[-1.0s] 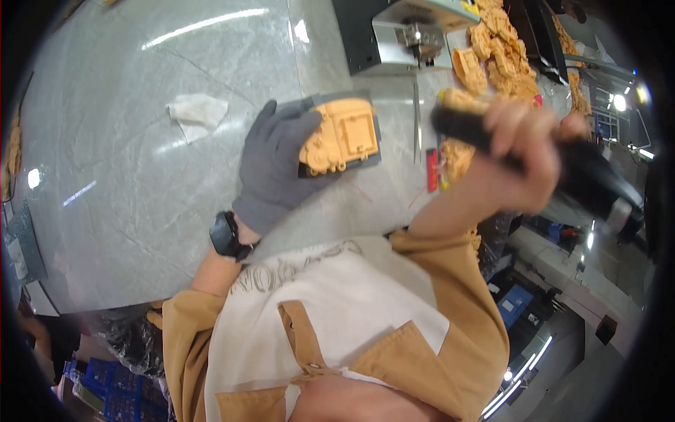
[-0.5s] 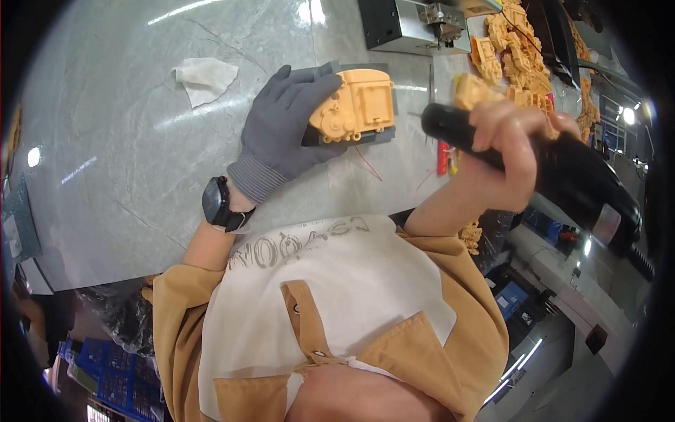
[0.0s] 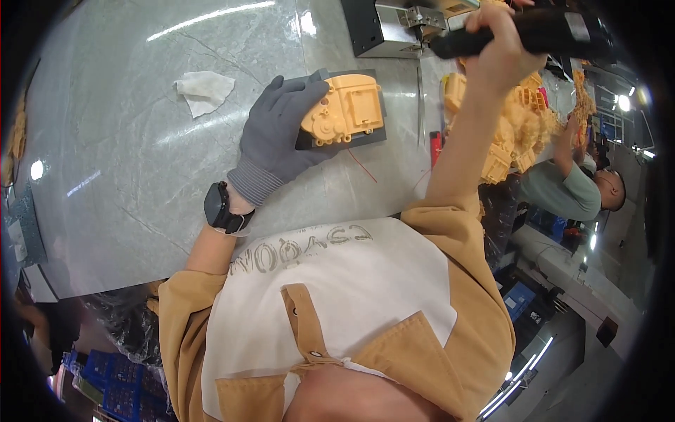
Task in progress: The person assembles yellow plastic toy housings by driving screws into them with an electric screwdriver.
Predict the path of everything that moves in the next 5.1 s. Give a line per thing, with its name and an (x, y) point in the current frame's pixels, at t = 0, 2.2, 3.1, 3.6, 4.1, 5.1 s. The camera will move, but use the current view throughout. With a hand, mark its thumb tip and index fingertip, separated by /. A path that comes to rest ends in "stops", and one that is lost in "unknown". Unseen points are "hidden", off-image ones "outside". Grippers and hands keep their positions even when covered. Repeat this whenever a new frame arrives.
black electric screwdriver: (522, 35) (492, 64) (466, 33) (539, 154) (513, 124) (495, 114)
yellow plastic toy housing: (343, 109) (340, 101) (348, 103) (124, 293) hidden hidden
left hand: (332, 141)/(328, 84) (335, 132)/(315, 66) (349, 137)/(326, 70) (129, 301)/(122, 283) unknown
right hand: (489, 12)/outside (442, 29)/outside (405, 27)/(431, 0) (550, 151)/(560, 127) (511, 114)/(518, 90) (490, 109)/(496, 95)

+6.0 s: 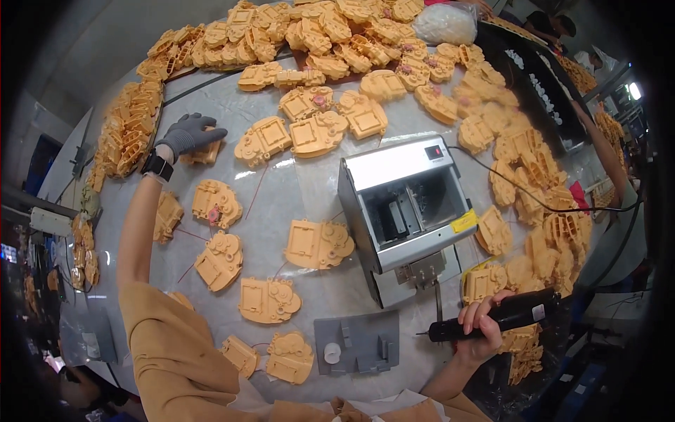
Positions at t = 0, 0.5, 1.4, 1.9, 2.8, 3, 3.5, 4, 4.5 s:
black electric screwdriver: (494, 316) (487, 316) (485, 313) (484, 311) (478, 310) (478, 307) (473, 304) (468, 299) (475, 300)
yellow plastic toy housing: (263, 140) (252, 156) hidden hidden hidden hidden hidden hidden hidden
copper-colored octagonal tray: (340, 65) (340, 65) (340, 65) (340, 65) (343, 65) (342, 62) (335, 96) (269, 137) (275, 140)
left hand: (224, 136)/(212, 124) (301, 118)/(280, 93) (311, 189)/(304, 175) (311, 161)/(298, 125) (300, 78)/(295, 72) (305, 75)/(300, 70) (282, 129)/(275, 127) (216, 157)/(194, 148) (231, 133)/(220, 124)
right hand: (488, 317)/(499, 294) (476, 318)/(486, 294) (473, 315)/(482, 290) (471, 315)/(477, 291) (467, 312)/(474, 290) (465, 311)/(472, 288) (459, 306)/(465, 285) (454, 299)/(460, 281) (466, 298)/(472, 276)

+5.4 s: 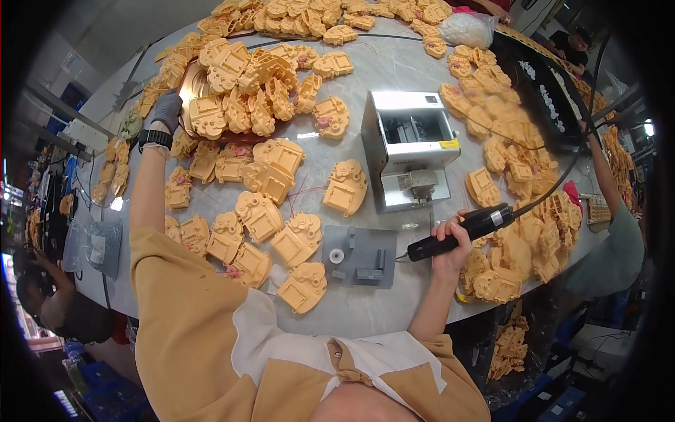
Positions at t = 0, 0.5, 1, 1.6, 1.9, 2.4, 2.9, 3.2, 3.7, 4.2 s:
black electric screwdriver: (461, 232) (460, 230) (460, 231) (468, 236) (487, 251) (473, 249) (477, 252) (476, 254) (473, 281) (469, 286)
yellow plastic toy housing: (303, 287) (303, 287) (303, 287) (303, 287) (303, 287) (303, 287) (303, 287) (303, 287) (303, 287) (282, 263)
copper-colored octagonal tray: (224, 97) (208, 91) (212, 76) (208, 18) (372, 1) (551, 108) hidden hidden hidden hidden
left hand: (177, 100)/(181, 88) (169, 88)/(168, 89) (180, 52)/(179, 43) (157, 24)/(158, 11) outside (539, 81)/(533, 78) (201, 136)/(177, 106) (260, 293)/(214, 266) (314, 298)/(310, 259) (284, 272)/(284, 243)
right hand: (454, 224)/(460, 210) (454, 222)/(459, 208) (456, 222)/(461, 209) (461, 227)/(467, 211) (482, 248)/(487, 227) (463, 248)/(464, 230) (477, 248)/(481, 227) (486, 248)/(488, 227) (485, 277)/(490, 254) (481, 280)/(485, 257)

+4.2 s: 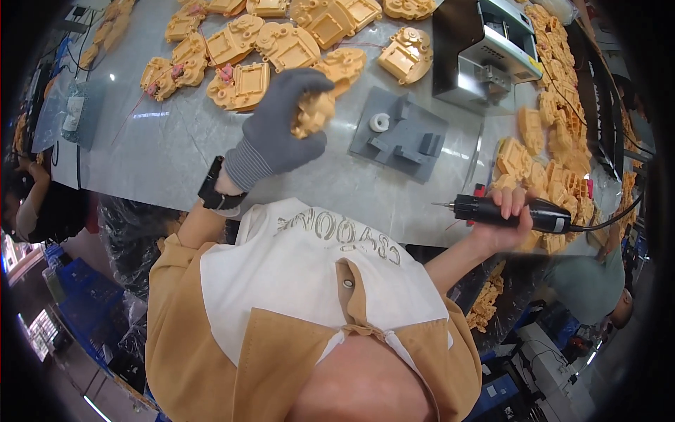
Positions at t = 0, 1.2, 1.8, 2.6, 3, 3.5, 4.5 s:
black electric screwdriver: (512, 213) (540, 273) (534, 227) (532, 185) (532, 174) (524, 171) (522, 175)
yellow plastic toy housing: (312, 113) (295, 48) hidden hidden hidden hidden hidden
left hand: (310, 127)/(325, 85) (464, 206)/(477, 192) (398, 62)/(400, 46) outside outside outside outside
right hand: (526, 212)/(535, 189) (553, 288)/(569, 272) (540, 226)/(555, 205) (533, 187)/(539, 174) (532, 178)/(538, 167) (524, 175)/(530, 162) (522, 175)/(529, 160)

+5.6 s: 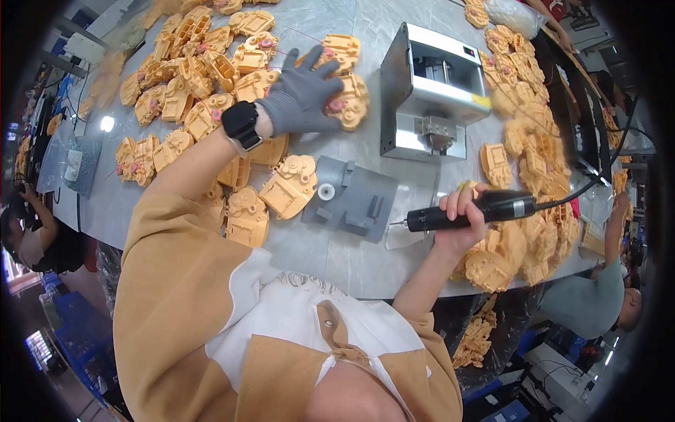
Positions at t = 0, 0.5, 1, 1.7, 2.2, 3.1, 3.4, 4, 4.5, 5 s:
black electric screwdriver: (471, 211) (464, 203) (457, 203) (467, 205) (461, 203) (522, 229) (519, 128) (458, 243) (440, 214) (434, 210)
yellow plastic toy housing: (290, 187) (290, 187) (310, 184) (339, 181) (344, 198) (352, 194) (340, 191) (357, 186) stops
left hand: (337, 122)/(339, 85) (301, 223)/(312, 190) (295, 187)/(295, 149) (317, 186)/(324, 166) (323, 200)/(329, 194) (355, 219)/(356, 167) (343, 219)/(337, 174) (347, 213)/(347, 167) stops
right hand: (472, 208)/(480, 184) (464, 197)/(471, 174) (457, 195)/(465, 174) (470, 196)/(477, 177) (464, 193)/(470, 175) (522, 217)/(546, 194) (496, 105)/(513, 96) (432, 222)/(474, 178) (395, 189)/(434, 160) (392, 192)/(440, 172)

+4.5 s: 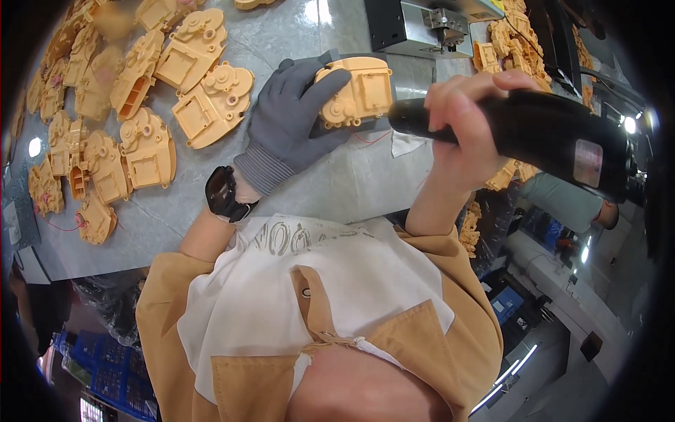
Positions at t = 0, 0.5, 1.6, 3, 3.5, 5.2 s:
black electric screwdriver: (517, 129) (509, 124) (493, 158) (546, 111) (518, 86) (530, 184)
left hand: (340, 129)/(343, 72) (344, 126)/(345, 74) (346, 126)/(347, 67) (346, 124)/(342, 64) (341, 128)/(339, 58) (140, 301)/(127, 304)
right hand: (455, 94)/(500, 64) (450, 97)/(507, 79) (446, 125)/(515, 95) (526, 73)/(555, 62) (472, 47)/(516, 7) (550, 174)/(566, 154)

